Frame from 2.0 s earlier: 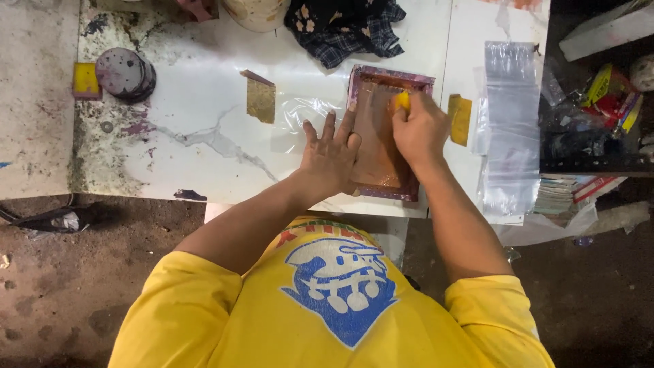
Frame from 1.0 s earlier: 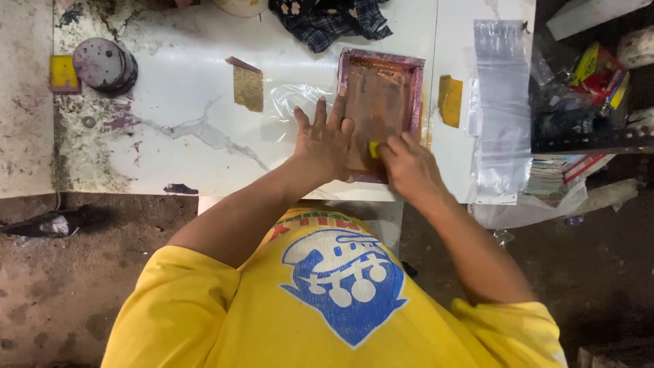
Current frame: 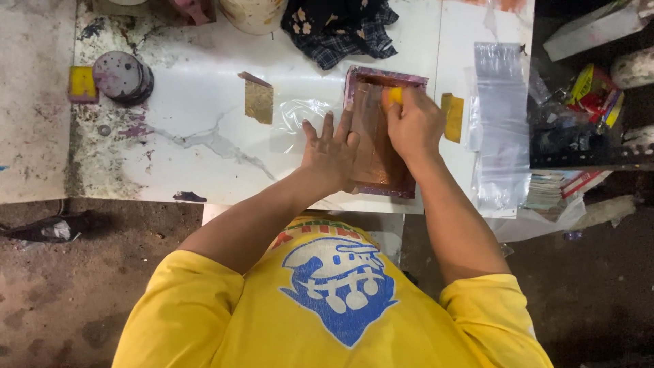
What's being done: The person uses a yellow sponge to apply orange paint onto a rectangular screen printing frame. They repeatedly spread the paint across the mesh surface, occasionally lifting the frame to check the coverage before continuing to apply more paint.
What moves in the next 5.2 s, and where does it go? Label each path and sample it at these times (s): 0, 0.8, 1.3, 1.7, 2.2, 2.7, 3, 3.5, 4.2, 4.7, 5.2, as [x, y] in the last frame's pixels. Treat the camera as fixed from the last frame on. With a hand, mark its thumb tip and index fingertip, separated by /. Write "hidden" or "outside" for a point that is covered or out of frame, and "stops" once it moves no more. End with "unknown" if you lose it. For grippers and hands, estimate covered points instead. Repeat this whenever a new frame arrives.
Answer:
yellow sponge squeegee: [393, 97] [384, 105] [376, 175] [375, 167] [399, 104] [393, 98] [394, 88] [388, 93] [382, 169] [399, 100] [396, 98]
right hand: [396, 104]/[403, 108] [387, 108]/[393, 116] [383, 180]/[388, 182] [379, 167]/[382, 170] [403, 104]/[409, 105] [392, 105]/[400, 108] [403, 94]/[407, 97] [401, 95]/[400, 102] [391, 173]/[394, 175] [400, 102]/[405, 103] [396, 105]/[404, 111]

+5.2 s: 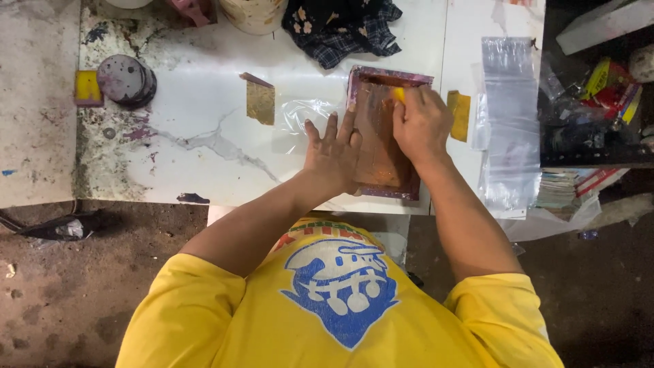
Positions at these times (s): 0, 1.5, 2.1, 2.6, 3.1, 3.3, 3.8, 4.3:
yellow sponge squeegee: [399, 95] [365, 180] [400, 99] [398, 94] [390, 93] [386, 121] [379, 178] [375, 168]
left hand: [364, 191]/[355, 135] [358, 193]/[358, 112] [358, 193]/[358, 119] [358, 193]/[357, 123] stops
right hand: [399, 102]/[407, 108] [372, 181]/[380, 182] [400, 103]/[408, 101] [399, 100]/[408, 101] [410, 97]/[406, 108] [390, 123]/[399, 131] [385, 184]/[392, 186] [390, 168]/[382, 167]

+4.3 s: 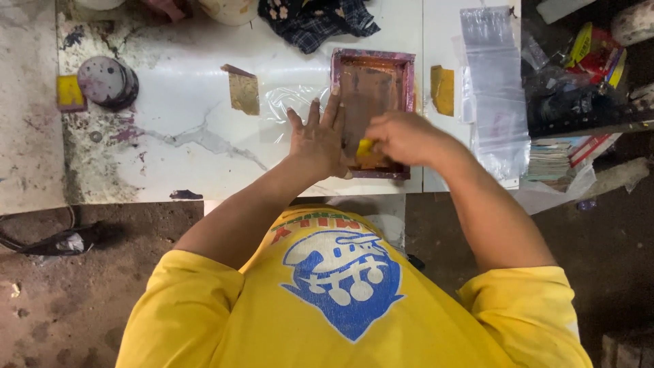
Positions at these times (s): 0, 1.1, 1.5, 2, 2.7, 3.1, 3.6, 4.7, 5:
yellow sponge squeegee: [365, 149] [384, 73] [371, 78] [366, 156] [388, 84] [383, 72] [363, 70] [367, 166] [385, 140]
right hand: [379, 148]/[372, 148] [389, 79]/[395, 80] [382, 78]/[381, 84] [375, 160]/[382, 163] [389, 88]/[400, 96] [387, 78]/[393, 81] [373, 70]/[373, 71] [374, 167]/[380, 161] [390, 139]/[391, 140]

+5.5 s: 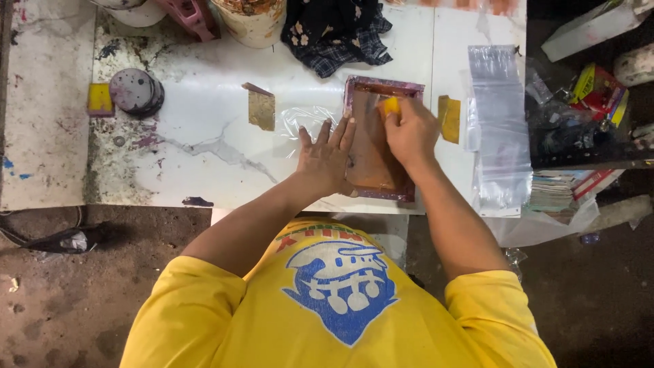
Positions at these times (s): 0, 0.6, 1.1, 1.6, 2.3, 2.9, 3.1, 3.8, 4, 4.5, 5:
yellow sponge squeegee: [389, 107] [384, 92] [379, 153] [398, 119] [390, 90] [377, 140] [379, 166] [396, 141] [404, 102] [394, 106] [389, 89]
right hand: [391, 114]/[396, 112] [403, 97]/[395, 98] [385, 163]/[392, 166] [399, 123]/[405, 119] [402, 95]/[401, 97] [384, 140]/[386, 146] [389, 168]/[393, 170] [400, 144]/[403, 140] [411, 104]/[413, 102] [396, 114]/[402, 109] [402, 92]/[403, 98]

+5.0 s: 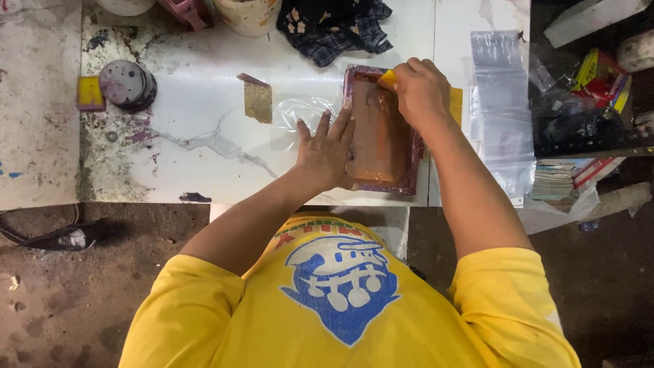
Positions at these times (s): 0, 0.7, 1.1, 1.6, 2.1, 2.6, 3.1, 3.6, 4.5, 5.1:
yellow sponge squeegee: [388, 79] [383, 83] [383, 84] [383, 114] [391, 137] [391, 104] [381, 94] [378, 171] [384, 82] [377, 175]
left hand: [358, 188]/[353, 118] [357, 189]/[356, 117] [372, 188]/[357, 114] [379, 188]/[357, 119] [373, 188]/[354, 123] [376, 189]/[355, 119] [378, 187]/[355, 120] [372, 187]/[355, 122] [380, 188]/[355, 120] [373, 183]/[356, 121]
right hand: [402, 82]/[403, 87] [400, 89]/[395, 92] [407, 91]/[397, 94] [389, 115]/[393, 122] [396, 149]/[401, 144] [391, 111]/[399, 106] [387, 98]/[386, 95] [387, 174]/[387, 176] [392, 88]/[396, 89] [383, 177]/[387, 178]

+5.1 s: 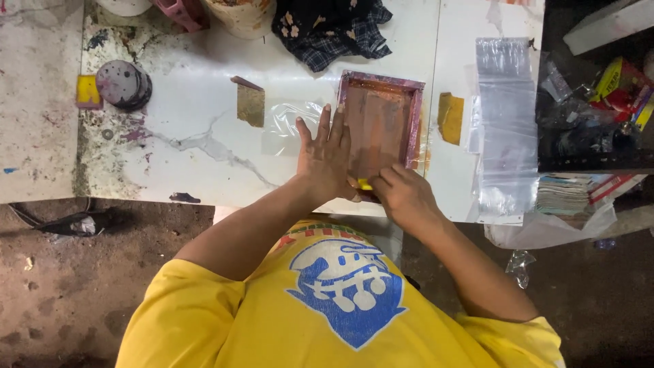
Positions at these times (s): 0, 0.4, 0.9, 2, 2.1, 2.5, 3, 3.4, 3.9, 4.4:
yellow sponge squeegee: [366, 185] [398, 111] [387, 103] [379, 149] [389, 124] [381, 111] [369, 91] [362, 163] [393, 108] [381, 109]
right hand: [372, 187]/[376, 189] [403, 114]/[405, 109] [389, 110]/[395, 106] [383, 154]/[385, 147] [392, 128]/[397, 122] [384, 118]/[392, 115] [377, 94]/[377, 97] [367, 161]/[373, 166] [395, 110]/[403, 116] [387, 112]/[397, 114]

